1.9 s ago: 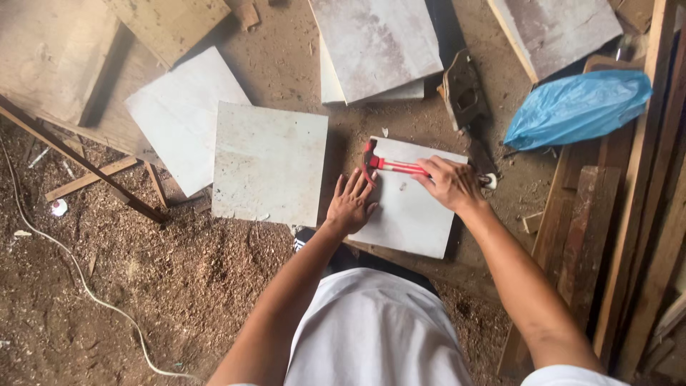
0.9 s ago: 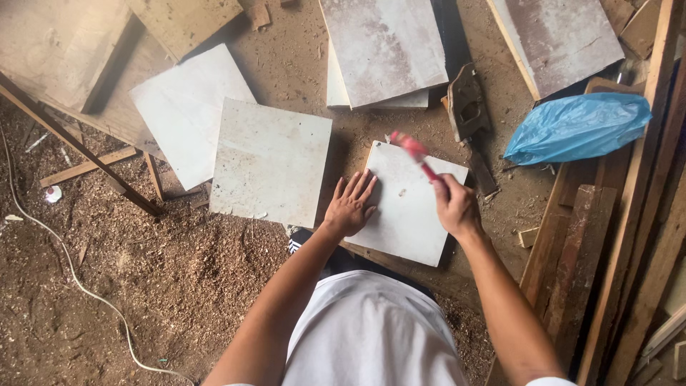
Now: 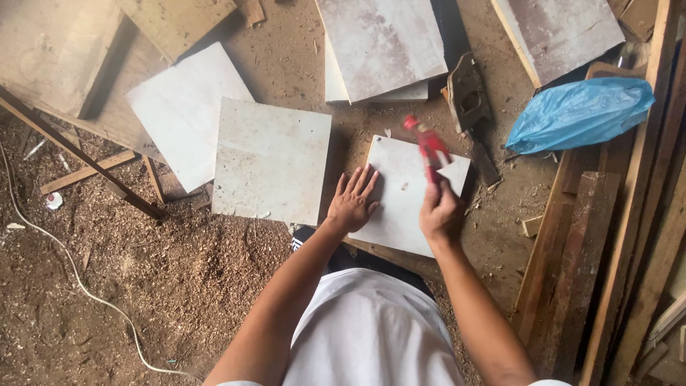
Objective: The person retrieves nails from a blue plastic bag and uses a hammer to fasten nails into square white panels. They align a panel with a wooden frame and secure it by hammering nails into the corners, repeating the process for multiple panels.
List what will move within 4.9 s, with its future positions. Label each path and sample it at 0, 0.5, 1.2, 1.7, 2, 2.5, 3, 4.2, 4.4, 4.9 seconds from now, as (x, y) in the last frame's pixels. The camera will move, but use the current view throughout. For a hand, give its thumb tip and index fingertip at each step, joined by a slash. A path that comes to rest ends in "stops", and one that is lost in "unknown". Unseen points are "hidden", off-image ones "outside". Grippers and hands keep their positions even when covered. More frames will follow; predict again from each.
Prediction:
red claw hammer: (431, 169) (444, 175) (464, 188) (467, 185) (463, 185) (437, 185) (411, 185) (397, 178) (406, 173) (410, 169)
square white panel with corner nails: (409, 196) (414, 202) (427, 218) (451, 227) (437, 223) (407, 205) (407, 203) stops
left hand: (378, 205)/(377, 172) (381, 206)/(360, 171) (413, 200)/(403, 191) (460, 210)/(437, 200) (435, 204)/(420, 197) (365, 193)/(356, 168) (367, 208)/(364, 185) stops
right hand: (432, 180)/(429, 176) (447, 184)/(439, 190) (467, 198)/(458, 204) (471, 198)/(458, 207) (465, 194)/(453, 203) (440, 195)/(429, 203) (412, 193)/(413, 192) (398, 187)/(403, 194) (406, 186)/(408, 191) (410, 178)/(412, 182)

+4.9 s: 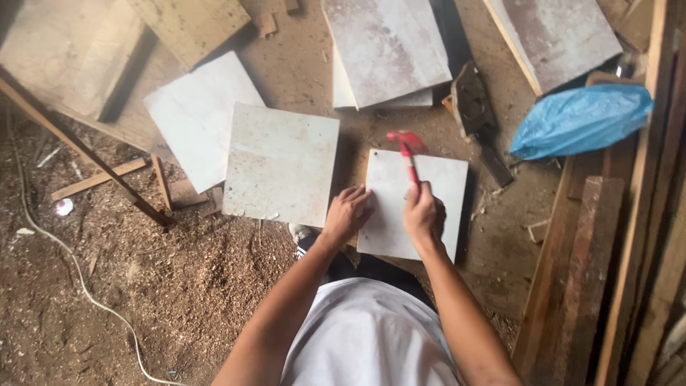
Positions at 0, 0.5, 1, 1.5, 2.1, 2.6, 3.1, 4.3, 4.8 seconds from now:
red claw hammer: (413, 175) (453, 207) (457, 207) (443, 183) (442, 184) (454, 196) (439, 195) (434, 185) (458, 180)
square white panel with corner nails: (413, 206) (427, 205) (427, 203) (433, 215) (432, 218) (407, 200) (403, 194) (407, 192) (404, 200)
left hand: (371, 212)/(369, 189) (415, 206)/(397, 183) (403, 199)/(382, 180) (446, 205)/(421, 197) (448, 208)/(424, 197) (393, 182)/(392, 146) (392, 173)/(389, 145) (391, 171)/(391, 148) (378, 179)/(376, 160)
right hand: (412, 184)/(414, 188) (453, 209)/(443, 218) (457, 210)/(445, 219) (447, 204)/(433, 210) (440, 204)/(429, 207) (452, 208)/(450, 205) (442, 200)/(450, 194) (432, 186)/(441, 180) (459, 188)/(445, 196)

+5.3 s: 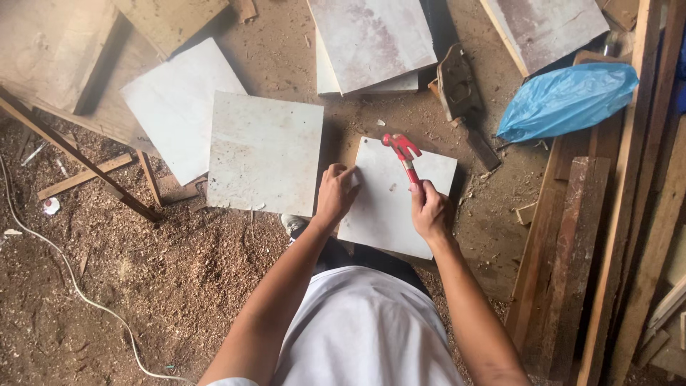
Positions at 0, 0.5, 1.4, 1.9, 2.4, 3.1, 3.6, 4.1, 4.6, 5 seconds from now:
red claw hammer: (412, 175) (393, 161) (407, 160) (453, 191) (448, 193) (392, 173) (409, 172) (435, 178) (456, 197) (442, 182)
square white panel with corner nails: (397, 197) (394, 194) (396, 196) (413, 202) (403, 205) (399, 200) (401, 199) (403, 201) (405, 195) (399, 204)
left hand: (359, 187)/(355, 167) (356, 187)/(353, 166) (358, 187)/(351, 168) (388, 191)/(373, 172) (371, 188)/(354, 172) (364, 195)/(362, 174) (364, 197)/(356, 173) (366, 198)/(358, 178) (376, 185)/(367, 169) (385, 186)/(378, 170)
right hand: (413, 183)/(413, 188) (394, 170)/(400, 177) (409, 170)/(408, 175) (450, 195)/(443, 202) (444, 195)/(434, 204) (390, 176)/(399, 182) (406, 180)/(408, 185) (432, 182)/(431, 188) (453, 198)/(444, 205) (443, 181)/(436, 196)

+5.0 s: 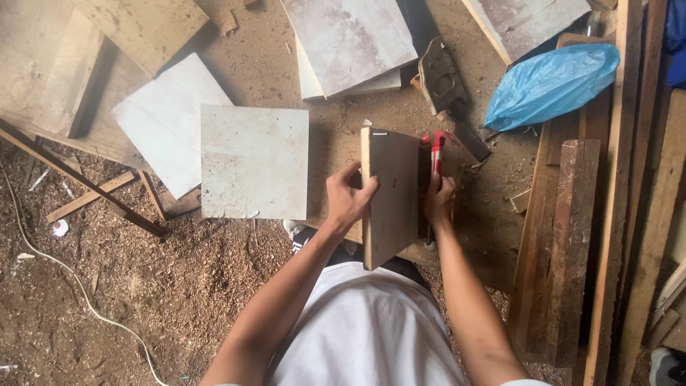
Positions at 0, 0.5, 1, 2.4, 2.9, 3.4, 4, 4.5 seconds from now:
red claw hammer: (435, 174) (403, 205) (403, 205) (403, 205) (403, 205) (403, 205) (403, 205) hidden
square white panel with corner nails: (390, 196) (387, 191) (395, 192) (386, 191) (410, 202) (425, 205) stops
speckled off-white square panel: (254, 162) (254, 162) (254, 162) (289, 164) (352, 176) (374, 196) (378, 192) (383, 192)
left hand: (374, 179)/(368, 164) (384, 177)/(373, 161) (384, 182)/(379, 153) (270, 174)/(264, 167) (366, 187)/(352, 188) (384, 200)/(365, 196) (391, 199)/(363, 146) (392, 167)/(365, 114)
right hand: (437, 173)/(432, 188) (419, 131)/(418, 109) (391, 103)/(371, 130) (384, 98)/(378, 127) (410, 94)/(403, 130) (405, 99)/(403, 135) (403, 104)/(400, 132) (405, 98)/(406, 115)

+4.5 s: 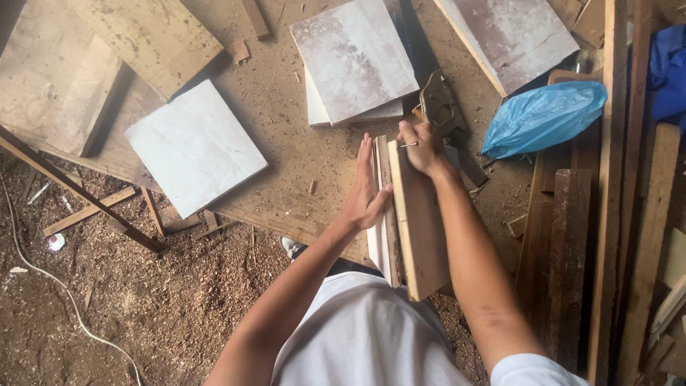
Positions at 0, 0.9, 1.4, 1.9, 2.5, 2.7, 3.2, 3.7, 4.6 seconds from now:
square white panel with corner nails: (420, 220) (444, 213) (448, 208) (449, 204) (451, 203) (449, 202) (449, 200) (453, 198) (453, 195)
speckled off-white square panel: (383, 211) (375, 213) stops
left hand: (391, 187)/(367, 138) (397, 185)/(371, 132) (393, 178)/(374, 126) (395, 174)/(380, 125) (391, 169)/(380, 125) (391, 170)/(376, 123) (390, 168)/(377, 122) (392, 170)/(379, 122) (390, 157)/(379, 119)
right hand: (403, 124)/(404, 140) (404, 120)/(410, 140) (402, 115)/(409, 136) (403, 110)/(410, 128) (404, 109)/(409, 129) (404, 108)/(410, 125) (401, 105)/(409, 126) stops

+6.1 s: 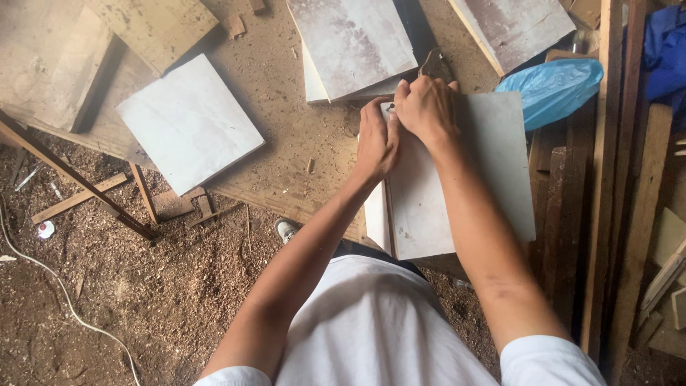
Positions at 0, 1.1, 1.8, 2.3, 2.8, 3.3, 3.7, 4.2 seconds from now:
square white panel with corner nails: (458, 175) (453, 178) (452, 179) (451, 179) (449, 179) (444, 182) (443, 184) (447, 190)
right hand: (401, 80)/(412, 99) (403, 80)/(413, 97) (404, 80)/(412, 99) (404, 78)/(412, 100) (401, 79)/(412, 99) (394, 80)/(402, 100) (448, 66)/(449, 82) (500, 156)/(482, 160)

